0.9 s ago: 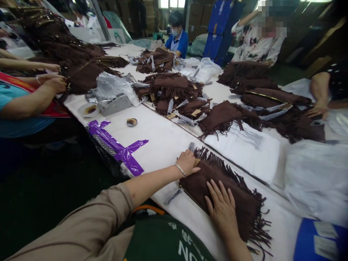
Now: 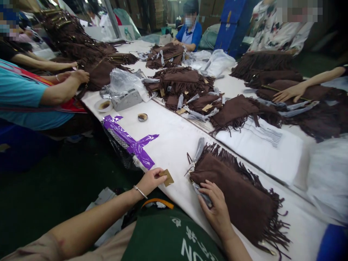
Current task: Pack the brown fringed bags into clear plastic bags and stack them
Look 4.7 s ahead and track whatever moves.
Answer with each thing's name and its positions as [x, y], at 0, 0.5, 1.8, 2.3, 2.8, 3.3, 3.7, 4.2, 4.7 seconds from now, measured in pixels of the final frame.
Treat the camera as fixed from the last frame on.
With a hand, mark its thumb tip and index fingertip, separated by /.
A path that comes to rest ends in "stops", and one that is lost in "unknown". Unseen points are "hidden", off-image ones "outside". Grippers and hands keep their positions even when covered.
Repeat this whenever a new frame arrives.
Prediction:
brown fringed bag with tag: [237, 194] [237, 198] [238, 195] [240, 197] [239, 193] [241, 203] [239, 198] [237, 192] [239, 192]
left hand: [168, 178]/[168, 178] [178, 180]/[179, 180] [195, 151]/[195, 142] [174, 192]/[180, 189] [192, 193]/[194, 195] [193, 202]/[192, 200] [200, 203]/[198, 198] [186, 163]/[186, 169] [200, 176]/[204, 177]
right hand: [202, 198]/[201, 192] [199, 199]/[199, 188] [199, 169]/[198, 169] [205, 177]/[205, 166] [218, 185]/[215, 175] [220, 186]/[217, 176] [209, 193]/[210, 177] [206, 202]/[202, 182] [222, 205]/[211, 184]

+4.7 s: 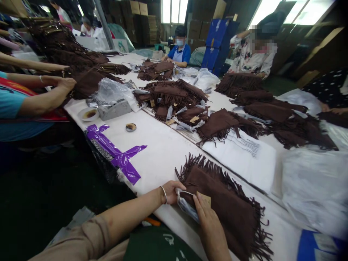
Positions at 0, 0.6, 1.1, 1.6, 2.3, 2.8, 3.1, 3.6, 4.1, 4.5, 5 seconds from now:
brown fringed bag with tag: [222, 204] [221, 203] [220, 204] [223, 210] [215, 202] [216, 205] [217, 209] [218, 211] [210, 204] [211, 202] [212, 211]
left hand: [186, 190]/[190, 191] [187, 170]/[194, 173] [189, 167]/[191, 161] [199, 192]/[205, 188] [222, 245]/[244, 244] [231, 251]/[249, 257] [226, 251]/[239, 257] [207, 187]/[207, 192] [200, 157]/[200, 170] [216, 158]/[215, 172] [205, 207]/[216, 201]
right hand: [208, 219]/[196, 198] [201, 219]/[193, 201] [202, 223]/[192, 202] [200, 224]/[190, 206] outside [287, 260]/[252, 227] [283, 246]/[263, 218] [262, 245]/[256, 225] [255, 198]/[241, 198] [243, 179]/[227, 183] [216, 238]/[210, 216]

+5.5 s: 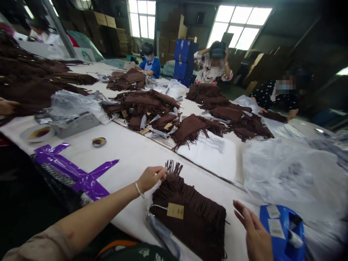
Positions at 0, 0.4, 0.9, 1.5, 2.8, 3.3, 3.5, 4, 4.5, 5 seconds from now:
brown fringed bag with tag: [189, 217] [182, 206] [177, 197] [188, 212] [189, 211] [166, 187] [166, 187] [187, 195] [202, 197] [233, 166]
left hand: [167, 173]/[168, 178] [162, 168]/[163, 179] [173, 159]/[178, 168] [165, 211]/[174, 204] [183, 204]/[187, 203] [122, 155]/[123, 155] [105, 147]/[99, 143] [164, 149]/[167, 146] [199, 160]/[197, 160] [200, 154]/[199, 155]
right hand: [242, 210]/[237, 203] [194, 169]/[190, 179] [184, 160]/[175, 165] [194, 210]/[187, 198] [196, 211]/[193, 196] unknown

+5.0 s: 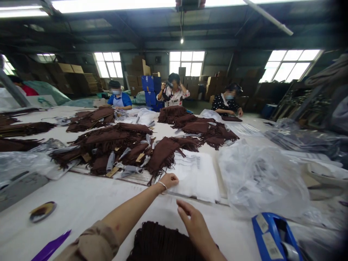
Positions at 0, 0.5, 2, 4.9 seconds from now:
brown fringed bag with tag: [166, 245] [166, 245] [166, 245] outside
clear plastic packing bag: [193, 175] [194, 173] [193, 209] outside
left hand: [178, 183]/[177, 184] [179, 163]/[180, 164] [157, 207]/[162, 200] outside
right hand: [178, 211]/[177, 201] [186, 184]/[183, 182] [234, 239]/[237, 221] unknown

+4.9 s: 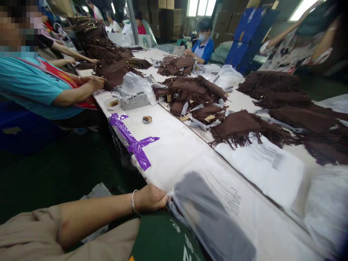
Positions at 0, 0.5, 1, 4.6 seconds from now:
brown fringed bag with tag: [209, 217] [211, 223] [292, 209] [230, 184]
clear plastic packing bag: [215, 210] [211, 215] [272, 190] [223, 200]
left hand: [168, 199]/[162, 201] [167, 204]/[162, 212] [242, 123]/[241, 133] [178, 182]/[198, 189]

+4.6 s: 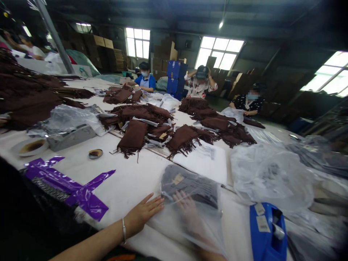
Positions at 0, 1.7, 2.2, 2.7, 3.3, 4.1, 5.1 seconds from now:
brown fringed bag with tag: [190, 188] [189, 185] [189, 185] [189, 185] [192, 190] [192, 189] [187, 214]
clear plastic packing bag: [190, 207] [190, 179] [189, 212] [189, 209] [189, 207] [187, 208] [183, 218]
small white desiccant packet: hidden hidden hidden hidden [189, 186] [194, 196] [186, 212]
right hand: [181, 207]/[172, 198] [285, 172]/[285, 173] [208, 244]/[209, 256] unknown

